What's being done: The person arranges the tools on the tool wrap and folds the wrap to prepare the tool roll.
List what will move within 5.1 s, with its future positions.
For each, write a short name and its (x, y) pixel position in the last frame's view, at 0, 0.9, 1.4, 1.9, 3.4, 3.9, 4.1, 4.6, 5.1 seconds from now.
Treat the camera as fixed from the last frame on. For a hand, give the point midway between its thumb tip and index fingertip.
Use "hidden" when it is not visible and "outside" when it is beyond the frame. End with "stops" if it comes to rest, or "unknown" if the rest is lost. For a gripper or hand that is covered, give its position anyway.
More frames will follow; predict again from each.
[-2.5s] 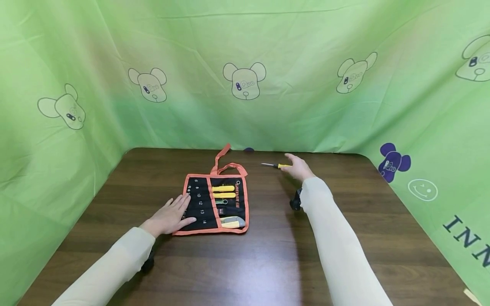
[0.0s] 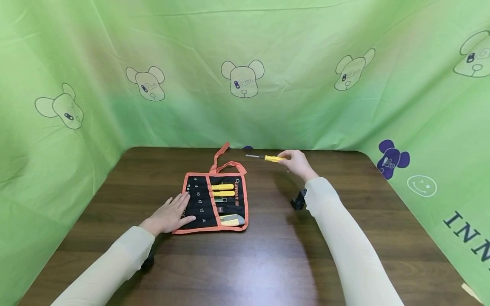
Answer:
yellow-handled screwdriver: (269, 158) (258, 163) (244, 170) (233, 175) (221, 179) (219, 180) stops
right hand: (291, 160) (281, 159) (268, 165) (257, 170) (242, 177) (240, 178) (240, 178) (235, 179) (238, 175)

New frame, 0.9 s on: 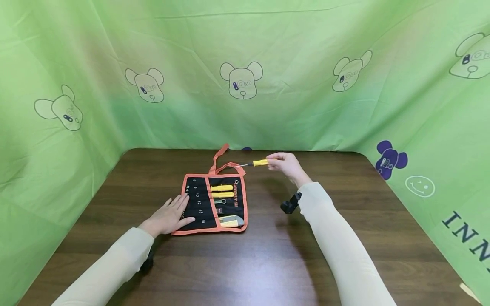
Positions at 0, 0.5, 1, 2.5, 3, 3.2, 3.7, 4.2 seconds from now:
yellow-handled screwdriver: (256, 163) (244, 170) (233, 176) (220, 180) (218, 181) stops
right hand: (280, 160) (267, 166) (256, 171) (241, 178) (239, 179) (239, 179) (234, 180) (237, 176)

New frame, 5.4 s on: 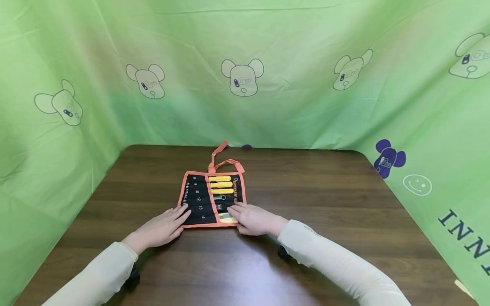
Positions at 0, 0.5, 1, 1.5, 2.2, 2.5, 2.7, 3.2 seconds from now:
left hand: (200, 221) (198, 210) (200, 195) (203, 192) (205, 204) (203, 201) (201, 195) unknown
right hand: (245, 218) (246, 210) (248, 193) (248, 191) (249, 204) (250, 198) (251, 192) unknown

